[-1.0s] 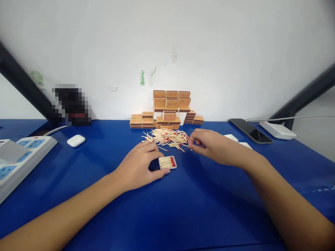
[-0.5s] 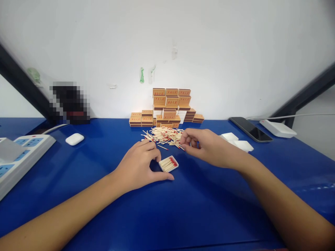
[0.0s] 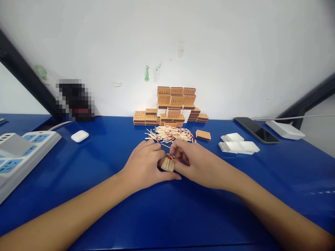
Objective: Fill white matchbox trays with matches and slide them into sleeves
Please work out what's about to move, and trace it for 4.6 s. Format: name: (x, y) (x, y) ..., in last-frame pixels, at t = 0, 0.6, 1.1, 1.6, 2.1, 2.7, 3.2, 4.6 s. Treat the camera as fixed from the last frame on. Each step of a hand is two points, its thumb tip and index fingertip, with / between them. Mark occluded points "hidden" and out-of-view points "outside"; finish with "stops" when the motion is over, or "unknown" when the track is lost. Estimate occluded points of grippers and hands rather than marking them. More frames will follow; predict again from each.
white matchbox tray with matches: (167, 165) (169, 166) (173, 166) (177, 168) (172, 162) stops
few red-tipped matches: hidden hidden hidden (168, 146) (184, 146) (181, 145) (181, 148) (180, 148)
left hand: (180, 179)/(159, 167) (178, 177)/(162, 166) (177, 176)/(165, 165) (174, 175)/(170, 164) (172, 170)/(166, 161) stops
right hand: (173, 164)/(173, 160) (175, 163)/(171, 167) (173, 160)/(174, 165) (170, 146)/(173, 149) (180, 148)/(182, 152) (181, 145)/(185, 148) (185, 144)/(188, 148) (184, 152)/(186, 156)

